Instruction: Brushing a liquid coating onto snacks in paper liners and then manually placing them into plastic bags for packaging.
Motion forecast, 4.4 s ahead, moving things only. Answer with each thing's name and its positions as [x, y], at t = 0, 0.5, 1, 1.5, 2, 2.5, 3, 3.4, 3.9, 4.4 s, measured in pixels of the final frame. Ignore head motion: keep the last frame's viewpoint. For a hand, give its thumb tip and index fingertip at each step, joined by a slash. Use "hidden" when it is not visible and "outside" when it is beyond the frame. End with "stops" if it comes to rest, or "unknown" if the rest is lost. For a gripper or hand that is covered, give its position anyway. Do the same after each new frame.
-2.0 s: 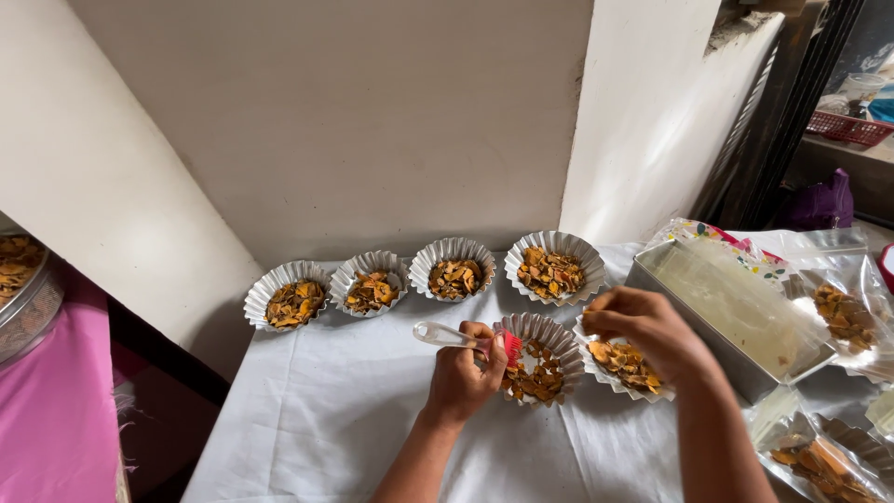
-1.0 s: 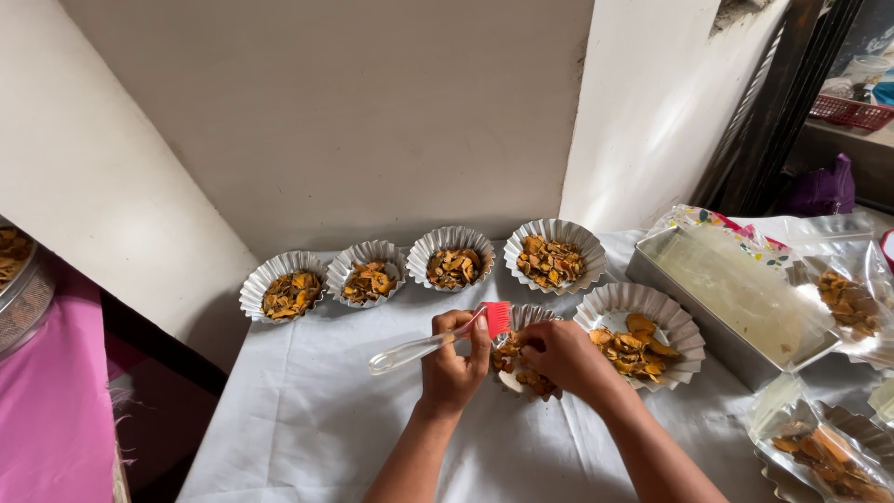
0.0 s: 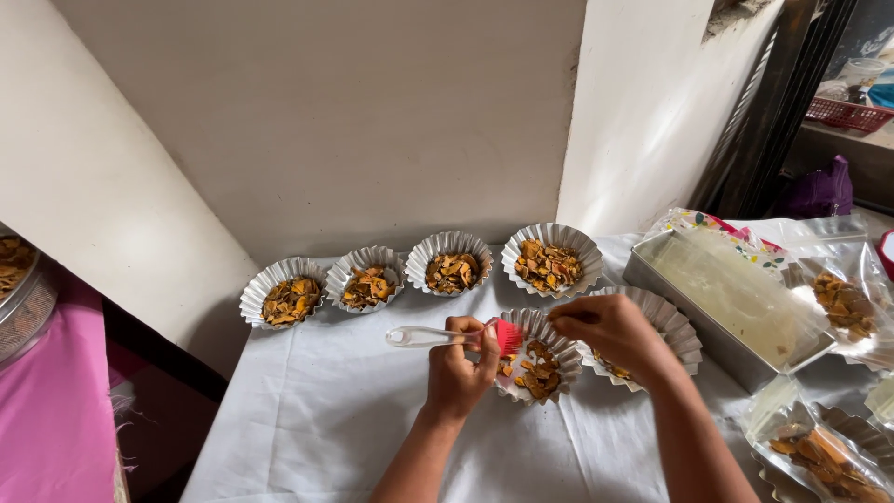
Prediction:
red silicone brush with clear handle: [454, 337] [448, 335] [449, 335] [431, 340] [442, 345] [446, 342] [445, 336] [447, 331] [500, 342] [448, 327]
left hand: [491, 334]/[484, 333] [484, 331]/[477, 329] [486, 330]/[479, 328] [472, 329]/[462, 327] [484, 337]/[473, 333] [486, 332]/[477, 329] [484, 330]/[475, 327] [484, 327]/[474, 326] [531, 351]/[527, 345] [483, 324]/[479, 323]
right hand: [557, 327]/[551, 316] [541, 351]/[539, 340] [533, 362]/[542, 369] [528, 334]/[519, 324] [529, 332]/[522, 318] [529, 336]/[520, 319] [565, 329]/[554, 312] [588, 321]/[587, 304] [565, 323]/[547, 313] [532, 340]/[533, 351]

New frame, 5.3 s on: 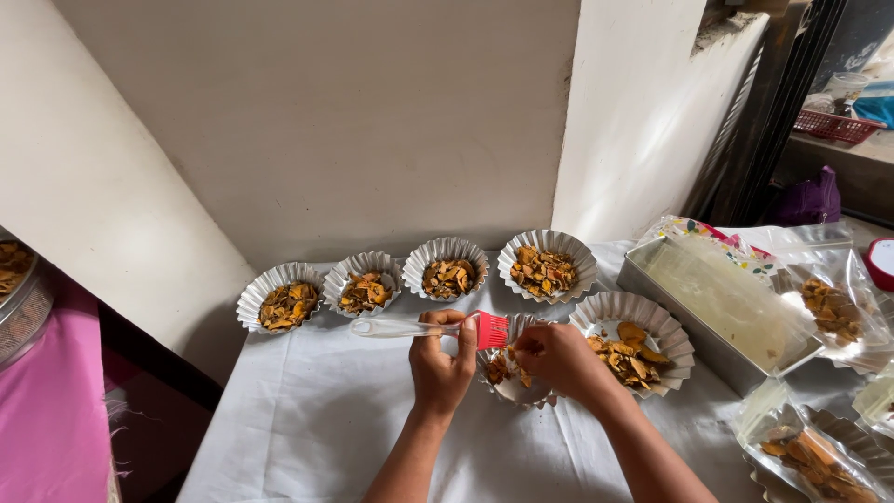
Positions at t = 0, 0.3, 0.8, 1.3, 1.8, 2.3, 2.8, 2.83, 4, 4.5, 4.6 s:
red silicone brush with clear handle: [432, 330] [433, 326] [450, 327] [451, 328] [432, 327] [433, 326] [470, 331] [474, 334] [471, 329] [427, 322] [428, 323]
left hand: [468, 323]/[463, 321] [466, 321]/[463, 324] [486, 329]/[480, 328] [483, 328]/[477, 331] [465, 315]/[461, 321] [469, 321]/[466, 323] [502, 339]/[496, 340] [509, 343]/[502, 343] [501, 333]/[498, 337] [463, 317]/[458, 318] [465, 317]/[459, 319]
right hand: [522, 354]/[516, 354] [523, 330]/[522, 336] [536, 312]/[529, 312] [599, 327]/[600, 325] [510, 378]/[510, 366] [520, 340]/[521, 334] [588, 333]/[590, 329] [597, 334]/[599, 331] [547, 329]/[533, 325] [497, 364]/[505, 360] [506, 365]/[508, 360]

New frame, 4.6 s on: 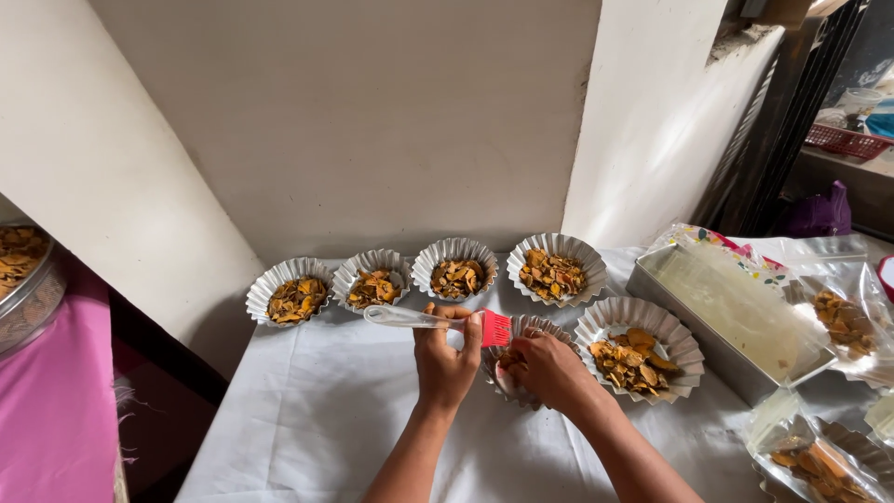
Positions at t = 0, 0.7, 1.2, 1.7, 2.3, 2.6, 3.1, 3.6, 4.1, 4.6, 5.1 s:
red silicone brush with clear handle: [439, 323] [439, 324] [442, 324] [460, 326] [507, 346] [519, 354] [482, 332] [429, 321] stops
left hand: [476, 318]/[470, 320] [475, 317]/[470, 320] [477, 320]/[474, 323] [499, 330]/[494, 332] [537, 359]/[530, 355] [545, 361]/[537, 357] [508, 342]/[502, 343] [465, 312]/[463, 316] stops
right hand: [514, 369]/[515, 363] [519, 362]/[520, 355] [528, 333]/[519, 328] [586, 335]/[581, 331] [581, 329]/[573, 324] [578, 331]/[567, 327] [531, 341]/[527, 342] [500, 382]/[499, 363] [514, 379]/[508, 379] [524, 357]/[519, 350] [523, 339]/[528, 335]

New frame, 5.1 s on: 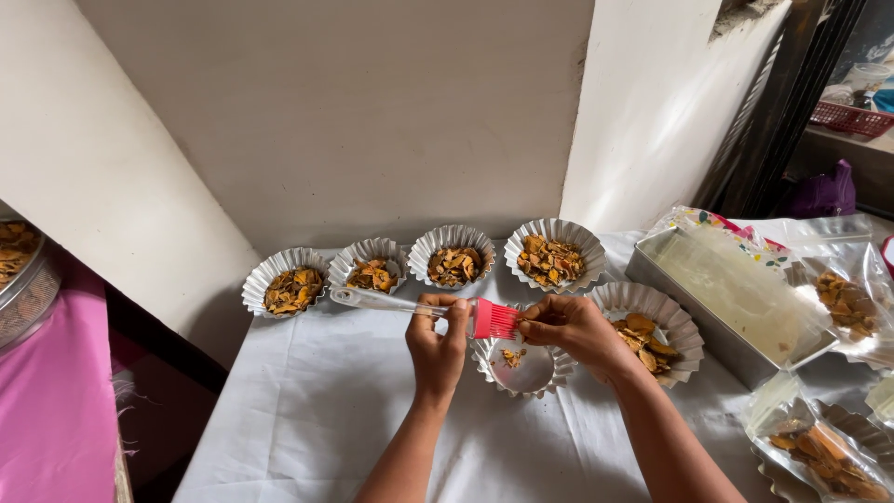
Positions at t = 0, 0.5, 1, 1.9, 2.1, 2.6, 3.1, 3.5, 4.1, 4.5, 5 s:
red silicone brush with clear handle: [426, 310] [445, 310] [477, 320] [429, 307] [429, 308] [429, 308] [428, 309] [473, 317] [462, 311] [436, 303] [437, 302]
left hand: [461, 303]/[462, 307] [476, 313]/[472, 315] [509, 323]/[503, 327] [465, 296]/[465, 298] [465, 297]/[466, 299] [465, 298]/[465, 299] [463, 299]/[466, 303] [507, 322]/[501, 328] [492, 316]/[486, 320] [463, 296]/[463, 296] [466, 297]/[463, 297]
right hand: [519, 327]/[524, 323] [594, 333]/[594, 320] [605, 317]/[606, 301] [508, 364]/[503, 359] [516, 360]/[511, 360] [517, 360]/[513, 358] [526, 308]/[523, 304] [602, 329]/[605, 323] [587, 315]/[588, 306] [516, 365]/[522, 363] [499, 360]/[500, 358]

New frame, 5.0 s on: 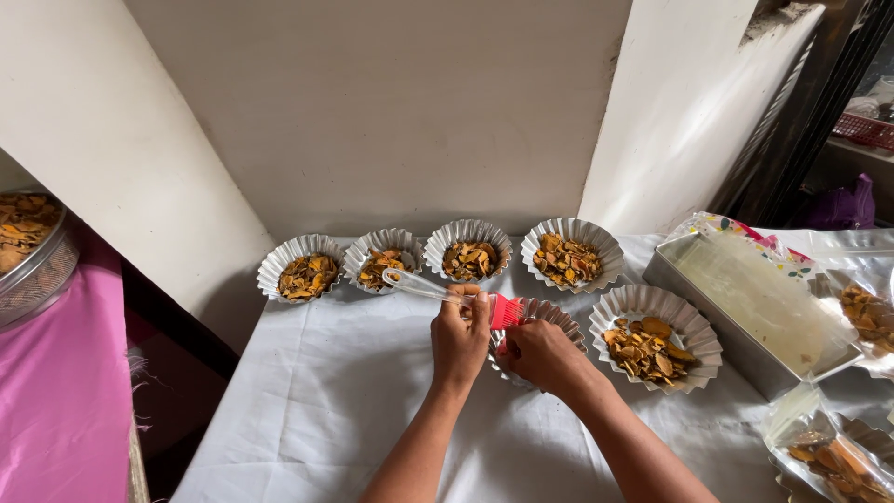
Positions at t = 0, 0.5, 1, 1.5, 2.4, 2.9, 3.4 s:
red silicone brush with clear handle: [453, 296] [445, 297] [421, 297] [437, 280] [313, 251] [339, 263] [345, 264]
small fluted metal tin: [536, 344] [536, 344] [536, 344] [536, 344] [503, 349] stops
left hand: [483, 293]/[479, 293] [479, 291]/[481, 295] [442, 282]/[444, 283] [429, 292]/[440, 274] [323, 266]/[302, 244] [336, 264]/[360, 252] [349, 266]/[358, 249]
right hand: [510, 358]/[511, 356] [545, 298]/[540, 298] [590, 315]/[596, 308] [524, 367]/[530, 341] [514, 397]/[496, 391] [512, 397]/[494, 394] [495, 399]/[492, 394]

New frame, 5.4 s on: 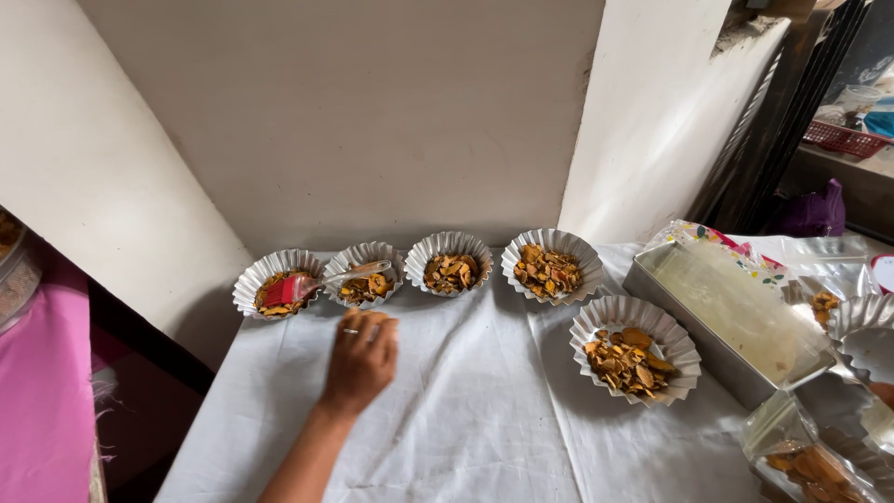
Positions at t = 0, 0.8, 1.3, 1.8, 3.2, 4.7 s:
large fluted metal tin of snack chips: [634, 349] [543, 373] [509, 354] stops
clear plastic zip bag: hidden hidden hidden hidden [587, 356] [615, 343]
left hand: [397, 335]/[402, 325] [520, 422]/[524, 414] [494, 401]/[500, 399] [550, 424]/[523, 391] [549, 409]/[542, 372] [517, 372]/[515, 358]

